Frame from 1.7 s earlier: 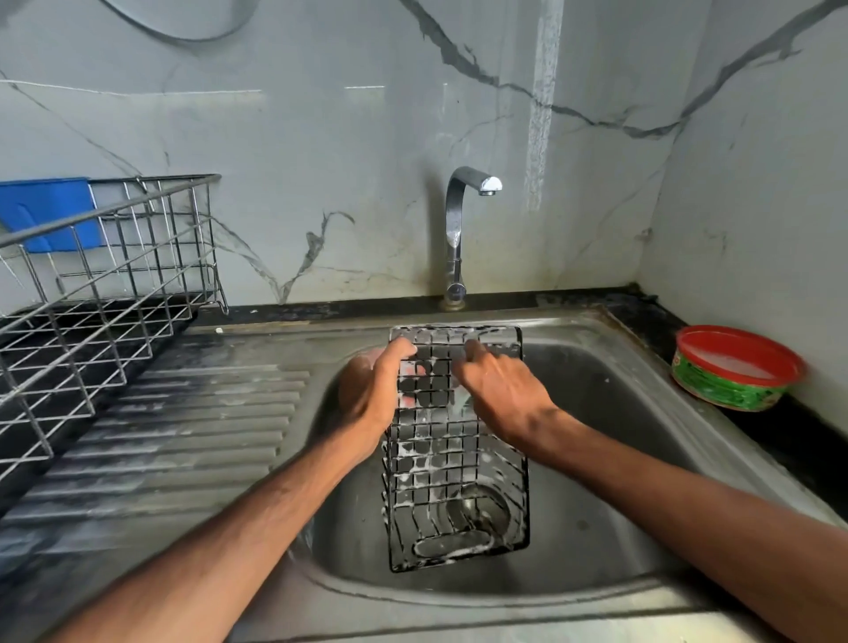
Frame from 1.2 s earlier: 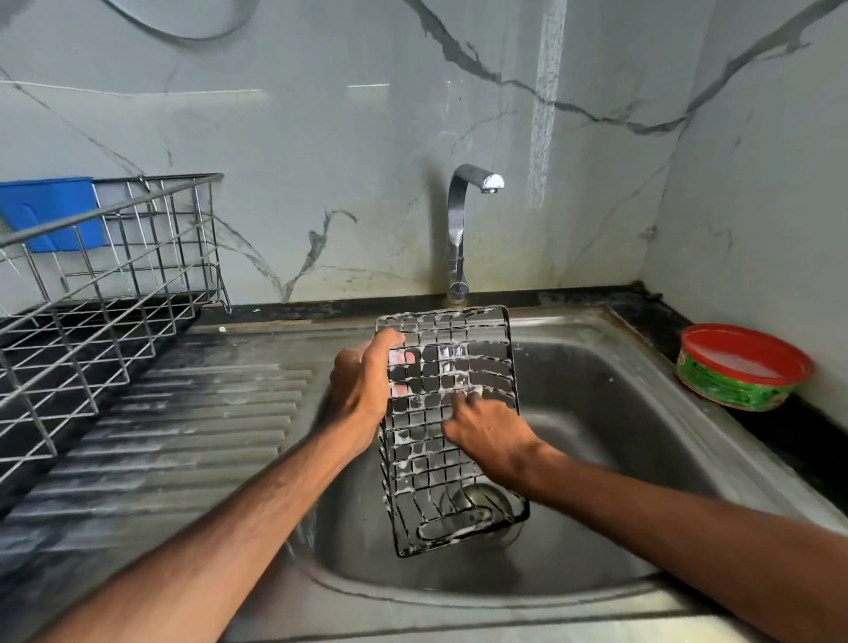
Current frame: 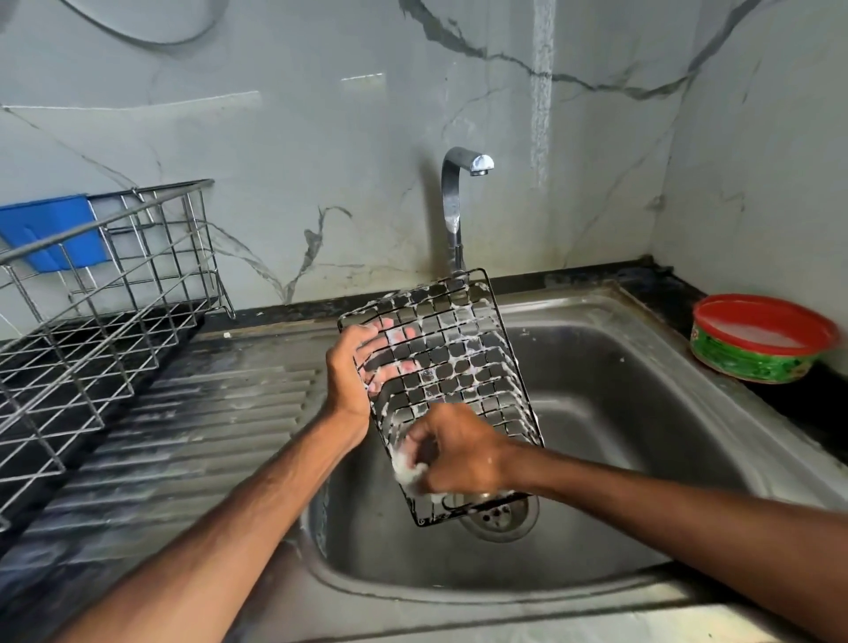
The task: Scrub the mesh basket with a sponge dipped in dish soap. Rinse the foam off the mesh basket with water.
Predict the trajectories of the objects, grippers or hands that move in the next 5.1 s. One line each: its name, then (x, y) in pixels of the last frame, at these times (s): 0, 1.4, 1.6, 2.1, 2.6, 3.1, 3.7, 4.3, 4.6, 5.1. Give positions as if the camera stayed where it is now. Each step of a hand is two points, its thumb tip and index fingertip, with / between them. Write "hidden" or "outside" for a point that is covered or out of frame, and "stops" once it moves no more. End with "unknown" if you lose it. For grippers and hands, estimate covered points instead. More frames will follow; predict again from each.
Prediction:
black wire mesh basket: (444, 391) (480, 443) (472, 439) (449, 421) (453, 409) (464, 414) (466, 420) (449, 415) (458, 415) (500, 384)
small soapy sponge: (407, 467) (441, 346) (447, 338) (446, 335) (576, 303) (747, 308) (737, 318) (728, 326) stops
left hand: (374, 331)/(398, 330) (430, 328)/(433, 346) (420, 323)/(427, 341) (389, 322)/(381, 366) (385, 319)/(393, 330) (392, 313)/(394, 325) (409, 320)/(410, 345) (399, 322)/(394, 359) (402, 324)/(394, 363) (449, 236)/(442, 245)
right hand: (420, 486)/(403, 470) (441, 346)/(440, 341) (452, 342)/(447, 335) (461, 337)/(451, 328) (581, 310)/(574, 294) (748, 305)/(748, 299) (632, 281)/(632, 294) (493, 355)/(488, 350) (503, 352)/(498, 360) (543, 311)/(539, 339)

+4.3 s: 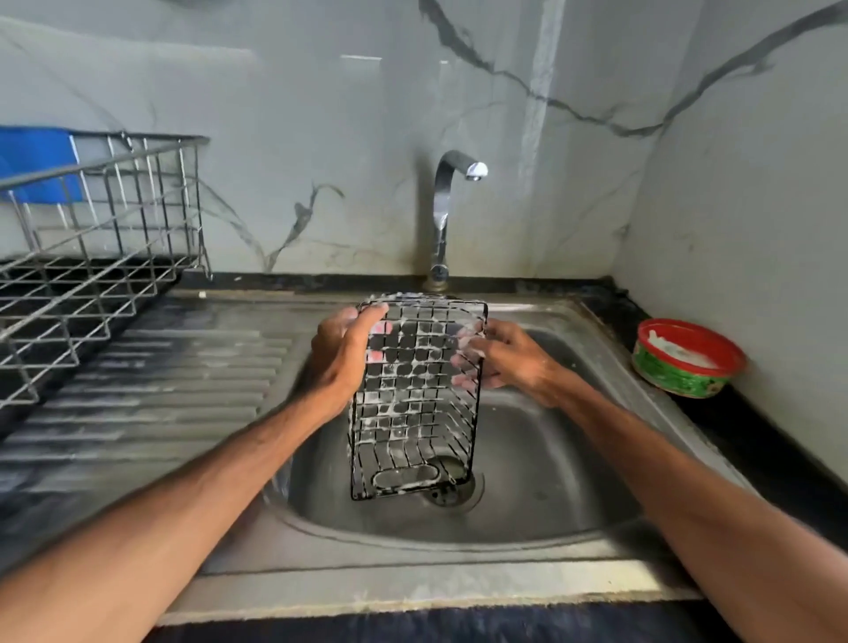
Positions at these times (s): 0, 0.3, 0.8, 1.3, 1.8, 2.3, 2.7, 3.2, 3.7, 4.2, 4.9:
black wire mesh basket: (416, 395) (424, 396) (465, 373) (471, 375) (464, 379) (471, 385) (469, 388) (481, 386) (472, 377) (466, 369) (443, 373)
left hand: (382, 303)/(371, 337) (385, 305)/(370, 341) (438, 230)/(430, 238) (422, 262)/(440, 248) (382, 281)/(420, 254) (459, 283)/(464, 282) (469, 276)/(472, 285) (469, 266)/(490, 289) (431, 277)/(427, 284) (444, 284)/(460, 283) (452, 268)/(462, 283)
right hand: (463, 345)/(459, 340) (472, 344)/(466, 351) (512, 311)/(505, 337) (521, 317)/(515, 342) (508, 329)/(502, 340) (514, 324)/(508, 343) (488, 316)/(489, 334) (481, 313)/(490, 320) (477, 319)/(488, 317) (459, 347)/(445, 330) (469, 311)/(471, 278)

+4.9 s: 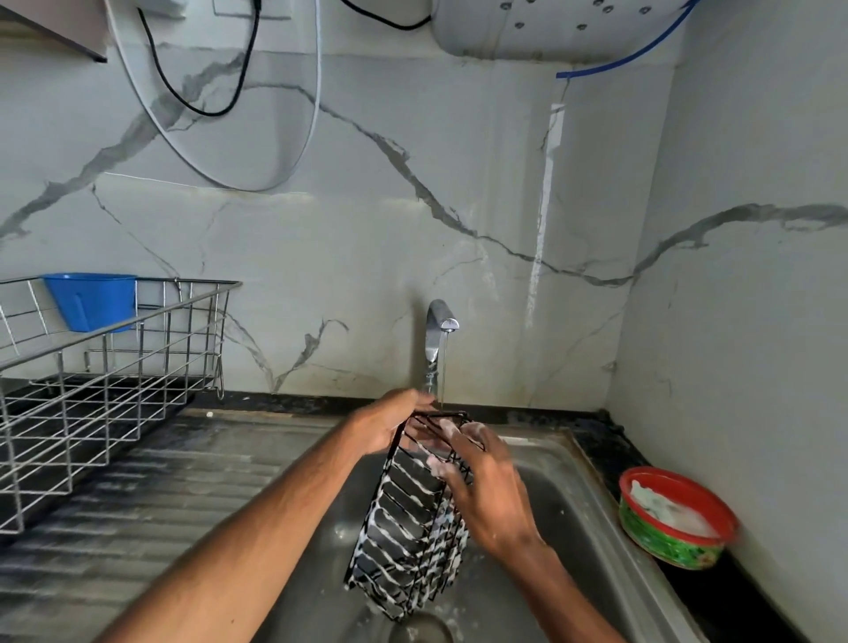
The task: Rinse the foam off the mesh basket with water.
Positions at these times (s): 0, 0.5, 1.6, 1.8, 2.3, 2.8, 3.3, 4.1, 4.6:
black wire mesh basket: (415, 517) (405, 509) (410, 501) (403, 502) (411, 504) (413, 510) (410, 519) (409, 513) (431, 507)
left hand: (433, 404)/(443, 418) (412, 400)/(428, 418) (411, 391)/(423, 412) (405, 390)/(417, 413) (406, 391)/(415, 420) (421, 401)/(429, 428) (420, 398)/(437, 427) (417, 396)/(430, 415) (426, 381)/(433, 398)
right hand: (439, 453)/(446, 417) (428, 437)/(446, 414) (435, 412)/(431, 413) (414, 413)/(413, 387) (433, 392)/(433, 417) (434, 400)/(438, 429) (440, 408)/(433, 433) (424, 395)/(415, 402) (441, 398)/(433, 402)

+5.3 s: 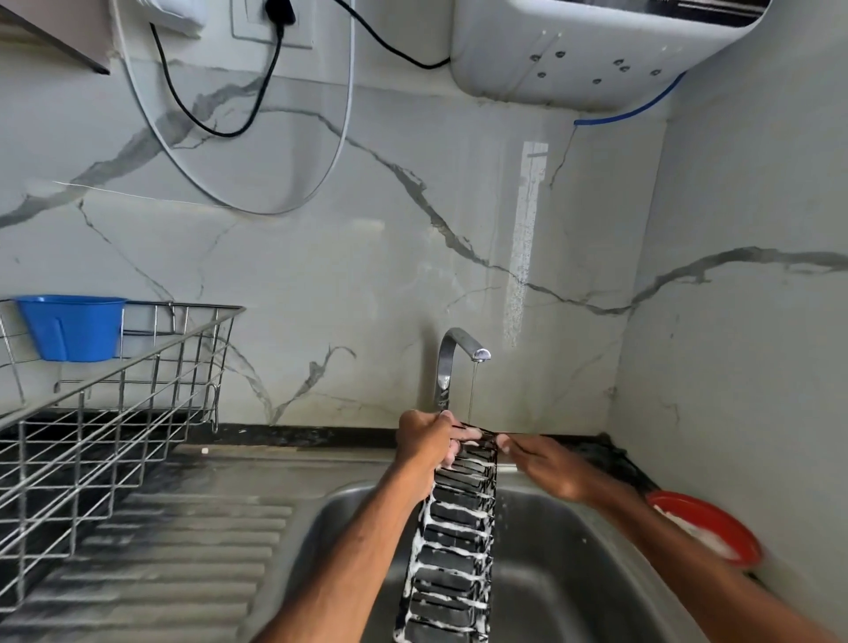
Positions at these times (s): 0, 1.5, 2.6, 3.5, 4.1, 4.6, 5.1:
black wire mesh basket: (450, 544) (432, 528) (419, 543) (446, 536) stops
left hand: (445, 419)/(459, 435) (448, 430)/(455, 480) (403, 438)/(416, 439) (402, 439)/(416, 440) (391, 440)/(406, 439) (387, 439)/(403, 438) (400, 440)/(409, 432)
right hand: (498, 434)/(485, 450) (461, 443)/(465, 452) (422, 471)/(422, 439) (443, 426)/(431, 415) (457, 409)/(448, 422) (459, 402)/(451, 400) (501, 417)/(477, 445)

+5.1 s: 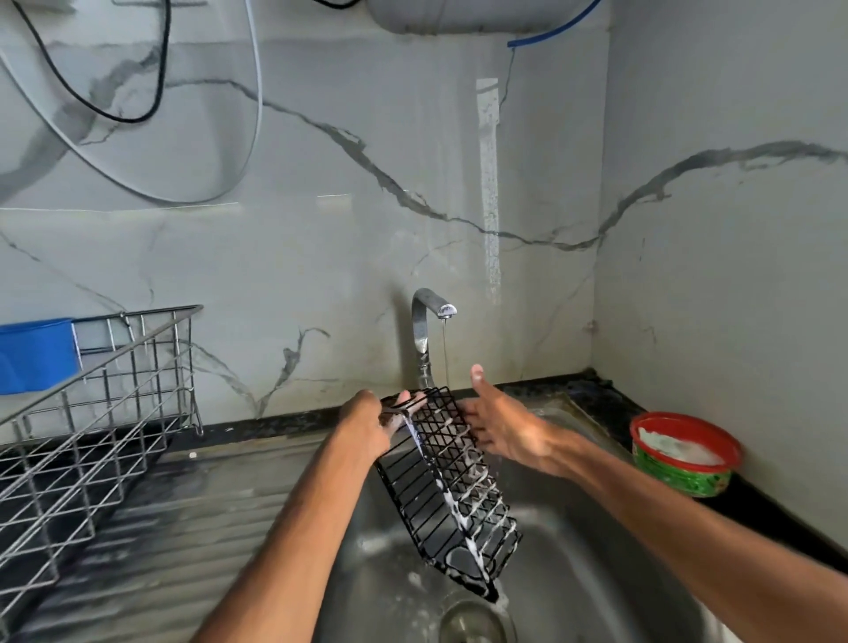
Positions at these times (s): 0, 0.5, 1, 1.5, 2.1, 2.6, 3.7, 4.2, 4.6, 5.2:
black wire mesh basket: (447, 491) (440, 499) (441, 482) (424, 441) (433, 410) (426, 412) (429, 414) (425, 413) (409, 403) (413, 422)
left hand: (381, 410)/(389, 401) (385, 411)/(390, 404) (393, 408)/(409, 410) (403, 382)/(414, 387) (384, 366)/(409, 385) (381, 383)/(403, 391) (359, 402)/(376, 393) (357, 421)/(376, 421) (340, 407)/(358, 392) (339, 407)/(355, 394)
right hand: (475, 370)/(459, 401) (439, 354)/(414, 396) (445, 361)/(427, 388) (439, 347)/(425, 371) (416, 347)/(420, 384) (410, 361)/(430, 380) (412, 346)/(413, 395) (455, 382)/(453, 385) (435, 371)/(434, 395) (474, 406)/(455, 425)

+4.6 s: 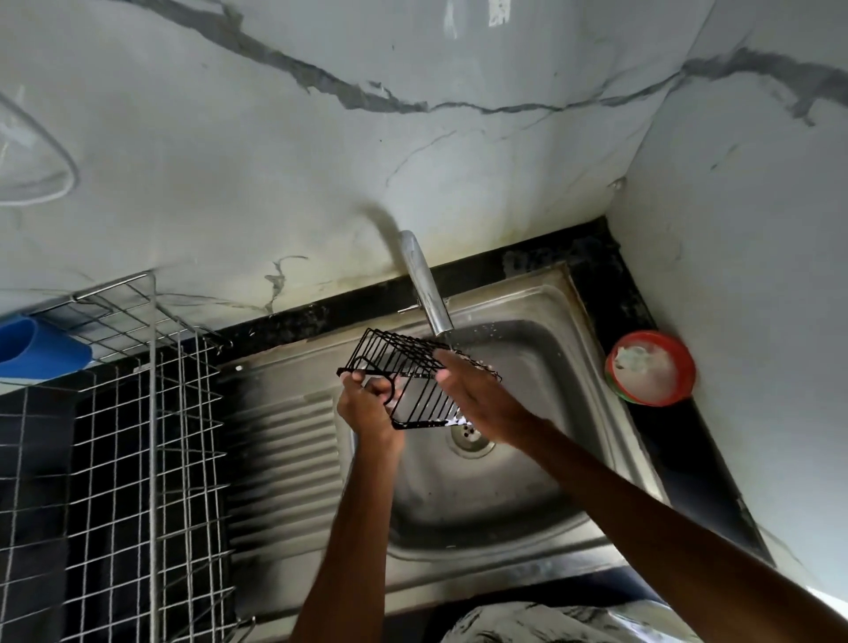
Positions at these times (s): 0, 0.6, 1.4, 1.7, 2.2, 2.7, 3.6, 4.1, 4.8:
left hand: (354, 375)/(368, 375) (353, 372)/(366, 377) (359, 391)/(368, 381) (366, 385)/(378, 374) (366, 395)/(376, 383) (352, 390)/(362, 381) (351, 395)/(364, 386) (340, 361)/(362, 368) (341, 352)/(360, 368)
right hand: (437, 372)/(436, 351) (473, 333)/(457, 349) (414, 415)/(428, 361) (403, 360)/(414, 323) (449, 370)/(451, 343) (438, 374)/(444, 337) (440, 370)/(455, 347) (458, 357)/(439, 370) (451, 358)/(455, 350)

